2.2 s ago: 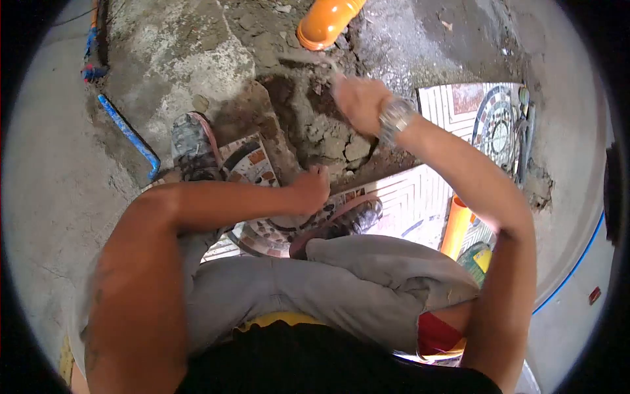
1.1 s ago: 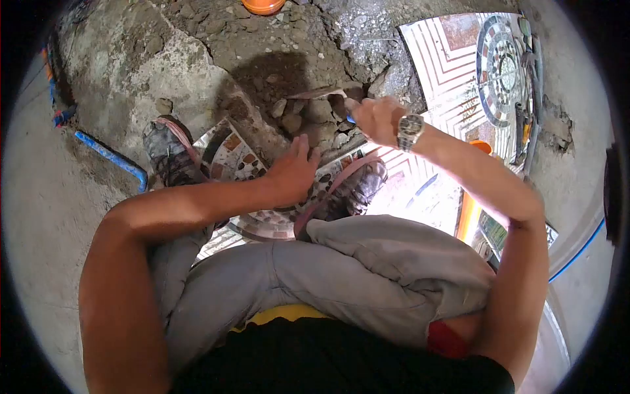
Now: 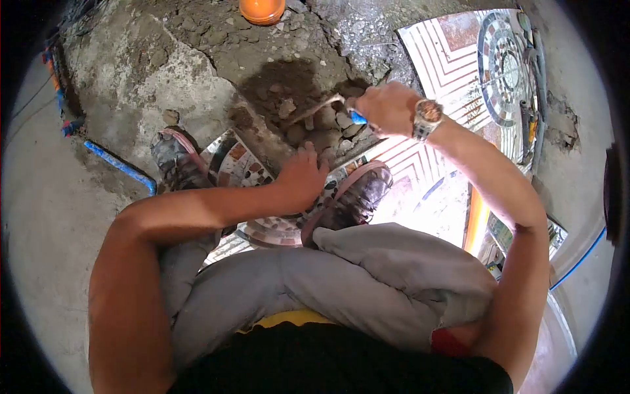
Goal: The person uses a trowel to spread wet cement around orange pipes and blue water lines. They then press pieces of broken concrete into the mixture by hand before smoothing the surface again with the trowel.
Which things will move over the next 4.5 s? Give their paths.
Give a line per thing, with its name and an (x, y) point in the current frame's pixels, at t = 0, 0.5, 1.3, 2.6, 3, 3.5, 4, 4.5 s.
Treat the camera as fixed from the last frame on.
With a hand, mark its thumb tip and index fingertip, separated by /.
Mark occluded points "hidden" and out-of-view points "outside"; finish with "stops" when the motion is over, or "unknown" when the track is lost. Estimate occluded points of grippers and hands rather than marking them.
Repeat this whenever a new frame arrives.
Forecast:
trowel with blue handle: (330, 104) (348, 84) (257, 27) outside outside (161, 7) outside (91, 114)
left hand: (302, 194)/(321, 159) (303, 184)/(320, 154) (233, 113)/(238, 64) outside outside (149, 43)/(151, 23) (144, 11)/outside (117, 112)/(106, 115)
right hand: (371, 116)/(371, 110) (387, 117)/(378, 103) (245, 25)/(252, 32) (535, 141)/(525, 112) (523, 141)/(506, 110) (511, 166)/(492, 130) (495, 165)/(475, 118) (484, 209)/(480, 173)

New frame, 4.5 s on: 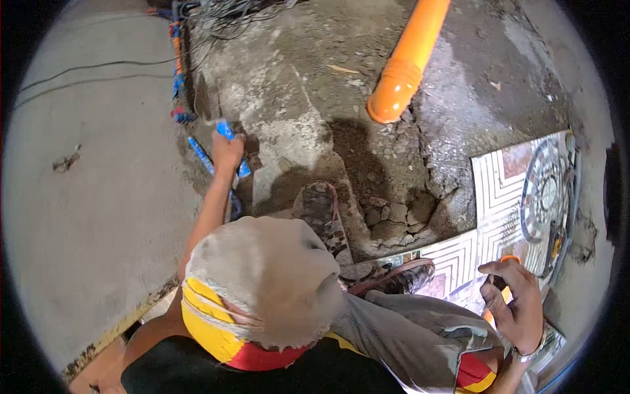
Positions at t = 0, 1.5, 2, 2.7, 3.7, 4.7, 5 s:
trowel with blue handle: (217, 122) (273, 135) (268, 146) (314, 148) (522, 154) (557, 53) (537, 9)
left hand: (243, 136)/(228, 131) (287, 161)/(284, 170) (250, 171)/(254, 159) (298, 146)/(311, 141) (417, 236)/(434, 218) (381, 45)/(383, 45) (359, 35)/(355, 36)
right hand: (485, 290)/(488, 275) (486, 300)/(489, 282) (484, 305)/(486, 285) (480, 312)/(481, 293) (507, 223)/(507, 208) (557, 69)/(563, 78) (540, 24)/(544, 27)

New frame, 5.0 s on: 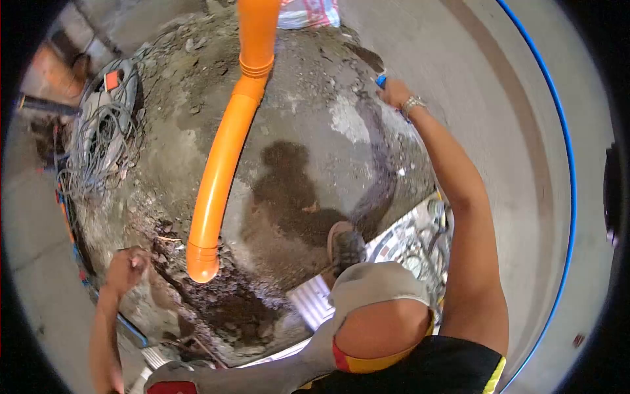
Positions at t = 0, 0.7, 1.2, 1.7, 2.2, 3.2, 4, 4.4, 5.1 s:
trowel with blue handle: (377, 71) (357, 95) (331, 49) (330, 66) (330, 169) (351, 136) (330, 132) (312, 117) (292, 218)
left hand: (145, 261)/(144, 260) (176, 315)/(176, 314) (162, 375)/(157, 370) (177, 382)/(168, 379) (198, 343)/(197, 339) (206, 354)/(206, 351) (203, 345)/(202, 341) (213, 366)/(211, 362) (215, 350)/(212, 345)
right hand: (379, 93)/(386, 92) (366, 105)/(366, 99) (335, 59)/(336, 52) (326, 73)/(326, 67) (337, 185)/(341, 179) (360, 157)/(364, 151) (347, 144)/(347, 133) (335, 132)/(331, 121) (313, 227)/(305, 214)

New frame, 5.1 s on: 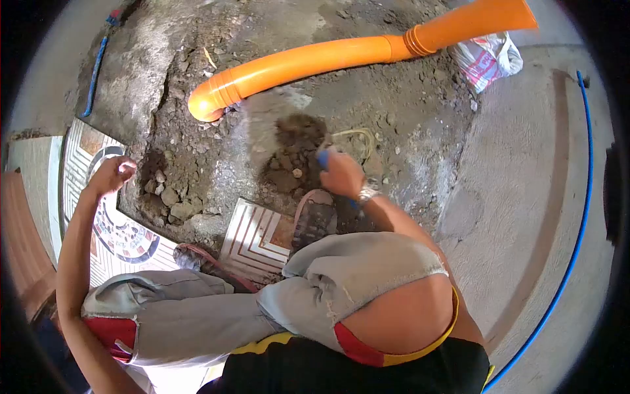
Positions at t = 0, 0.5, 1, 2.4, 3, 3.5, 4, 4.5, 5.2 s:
trowel with blue handle: (322, 150) (364, 188) (293, 163) (313, 145) (379, 198) (270, 187) (267, 154) (286, 166) (373, 237)
left hand: (130, 174)/(133, 169) (117, 205)/(118, 198) (129, 176)/(132, 170) (119, 189)/(121, 184) (124, 208)/(125, 202) (126, 211)/(128, 204) (130, 209)/(131, 203) (125, 209)/(127, 203) (125, 205)/(129, 202)
right hand: (329, 174)/(333, 159) (362, 203)/(366, 206) (292, 183)/(300, 177) (308, 163)/(320, 158) (365, 207)/(365, 213) (264, 202)/(277, 200) (280, 177)/(286, 160) (310, 174)/(312, 154) (371, 226)/(367, 229)

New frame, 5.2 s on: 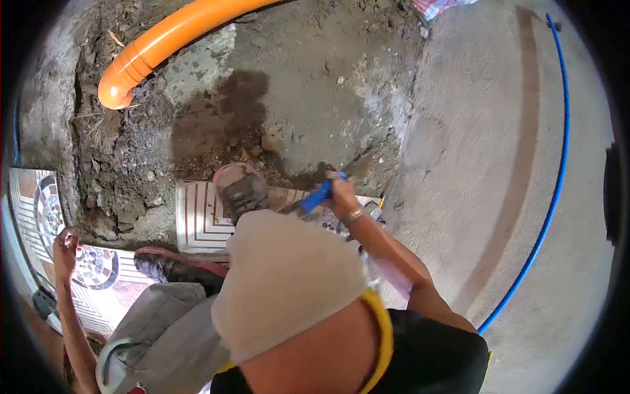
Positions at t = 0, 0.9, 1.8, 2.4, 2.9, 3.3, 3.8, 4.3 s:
trowel with blue handle: (333, 183) (142, 166) (244, 132) (141, 179) (128, 182) (134, 181) (138, 185) (92, 186)
left hand: (74, 234)/(77, 229) (93, 306)/(92, 300) (110, 300)/(108, 289) (114, 297)/(113, 286) (110, 289)/(108, 279) (112, 289)/(111, 279) (104, 278)/(104, 267) (68, 266)/(68, 257)
right hand: (328, 172)/(324, 175) (156, 193)/(162, 179) (219, 149)/(227, 146) (137, 205)/(151, 206) (128, 204)/(135, 198) (146, 208)/(151, 193) (161, 196)/(161, 176) (128, 204)/(130, 188)

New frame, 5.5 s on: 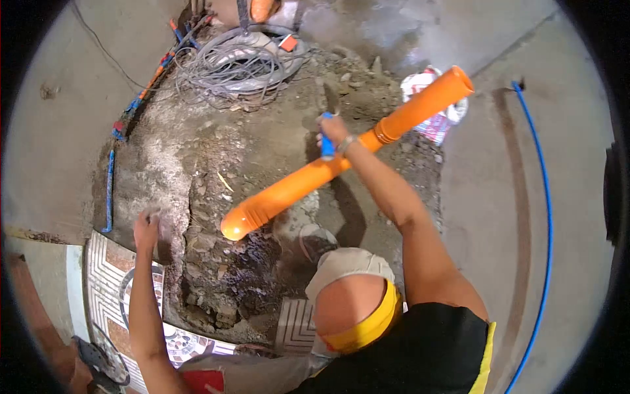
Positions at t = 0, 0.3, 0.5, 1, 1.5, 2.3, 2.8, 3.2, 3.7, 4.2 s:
trowel with blue handle: (328, 118) (332, 84) (310, 113) (346, 117) (360, 100) (348, 83) (298, 143) (291, 130) (257, 126) (279, 138)
left hand: (156, 214)/(155, 211) (136, 273)/(139, 270) (148, 284)/(150, 282) (148, 262)/(149, 261) (133, 284)/(131, 282) (135, 325)/(139, 326) (168, 274)/(169, 267) (162, 287)/(161, 281) (182, 287)/(182, 278) (188, 287)/(189, 279)
right hand: (319, 122)/(317, 125) (324, 91)/(323, 96) (304, 117)/(307, 121) (332, 110)/(331, 113) (353, 92)/(354, 96) (336, 92)/(343, 95) (310, 153)/(315, 151) (290, 142)/(299, 142) (270, 143)/(272, 137) (290, 147)/(296, 144)

